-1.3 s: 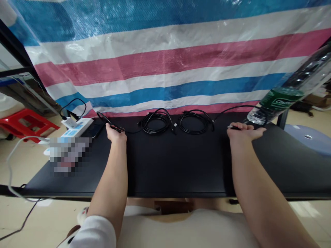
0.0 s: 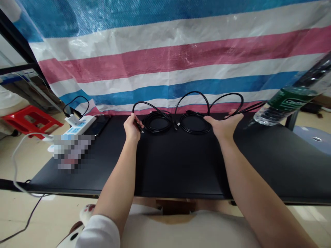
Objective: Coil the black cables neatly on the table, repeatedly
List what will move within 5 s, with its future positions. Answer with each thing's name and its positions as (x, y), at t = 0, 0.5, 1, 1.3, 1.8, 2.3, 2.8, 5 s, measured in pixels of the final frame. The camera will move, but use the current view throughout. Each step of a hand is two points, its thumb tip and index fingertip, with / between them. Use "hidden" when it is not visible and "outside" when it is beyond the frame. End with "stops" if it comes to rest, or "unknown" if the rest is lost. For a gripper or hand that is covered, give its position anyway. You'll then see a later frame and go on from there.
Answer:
black cable: (187, 103) (190, 111) (196, 111) (194, 113) (188, 121) (172, 116) (156, 116) (159, 121)
left hand: (132, 108)/(135, 119) (140, 113)/(141, 121) (156, 117)/(157, 126) (159, 117)/(159, 123) (182, 130)/(179, 128) (162, 122)/(162, 127) (149, 120)/(144, 119) (168, 125)/(163, 115)
right hand: (206, 114)/(226, 112) (218, 104)/(218, 114) (180, 124)/(194, 121) (196, 111)/(207, 121) (209, 105)/(204, 125) (180, 116)/(180, 126) (165, 118)/(167, 119) unknown

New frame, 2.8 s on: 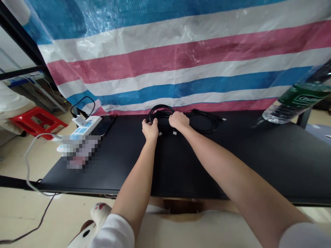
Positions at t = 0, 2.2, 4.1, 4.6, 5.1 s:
black cable: (204, 122) hidden (193, 116) (191, 111) (194, 110)
left hand: (155, 120)/(149, 118) (174, 124)/(169, 114) (113, 126)/(119, 129) (138, 111)/(142, 116) unknown

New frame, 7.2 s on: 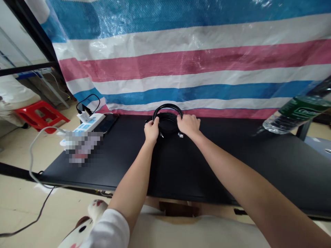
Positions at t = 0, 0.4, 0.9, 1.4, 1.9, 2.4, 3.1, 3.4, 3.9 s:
black cable: (168, 116) (165, 121) (168, 122) (200, 125) (204, 126) (206, 126) (209, 122) (208, 124) (206, 123)
coiled black cable bundle: (167, 126) (167, 126) (167, 125) (200, 127) (208, 127) stops
right hand: (177, 116)/(178, 122) (174, 119)/(178, 117) (165, 134)/(171, 133) (198, 134)/(207, 137) (219, 119)/(218, 122) (220, 125)/(220, 125) (224, 118)/(224, 118) (228, 121)/(222, 125) (212, 124)/(216, 128)

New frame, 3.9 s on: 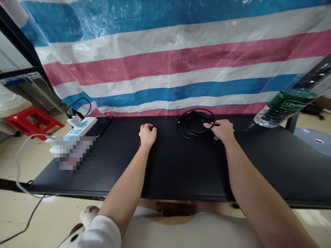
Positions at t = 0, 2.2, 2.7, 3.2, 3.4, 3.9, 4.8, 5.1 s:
black cable: (198, 121) (167, 123) (179, 114) (181, 116) (186, 117) (189, 113) (172, 120) (177, 120)
right hand: (204, 122)/(209, 125) (220, 116)/(221, 118) unknown

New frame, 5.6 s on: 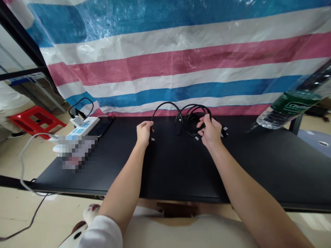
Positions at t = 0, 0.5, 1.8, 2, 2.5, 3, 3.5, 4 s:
black cable: hidden hidden hidden hidden hidden (199, 124) (201, 123) (205, 118)
black cable: (187, 116) (181, 126) (159, 124) stops
left hand: (153, 122)/(152, 125) (169, 125)/(168, 127) (147, 127)/(145, 122) (150, 131)/(148, 124) (158, 134)/(158, 126) (163, 136)/(158, 125) (162, 133)/(157, 125) (162, 131)/(156, 124)
right hand: (205, 111)/(201, 120) (192, 122)/(195, 130) (156, 136)/(158, 129) (156, 132)/(158, 126) (184, 123)/(182, 122) (210, 123)/(213, 123) (213, 124)/(215, 119) (219, 116)/(217, 118)

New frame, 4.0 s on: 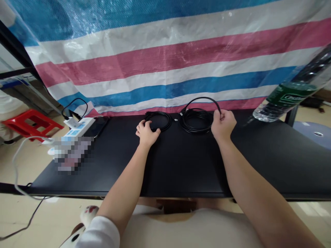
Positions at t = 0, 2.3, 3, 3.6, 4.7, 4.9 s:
black cable: (201, 114) (183, 123) (176, 114) (188, 102) (184, 120) (182, 123)
left hand: (158, 129)/(152, 123) (104, 123)/(112, 128) (134, 116)/(136, 118) (124, 112)/(131, 120) (169, 126)/(167, 124) (172, 129)/(172, 131)

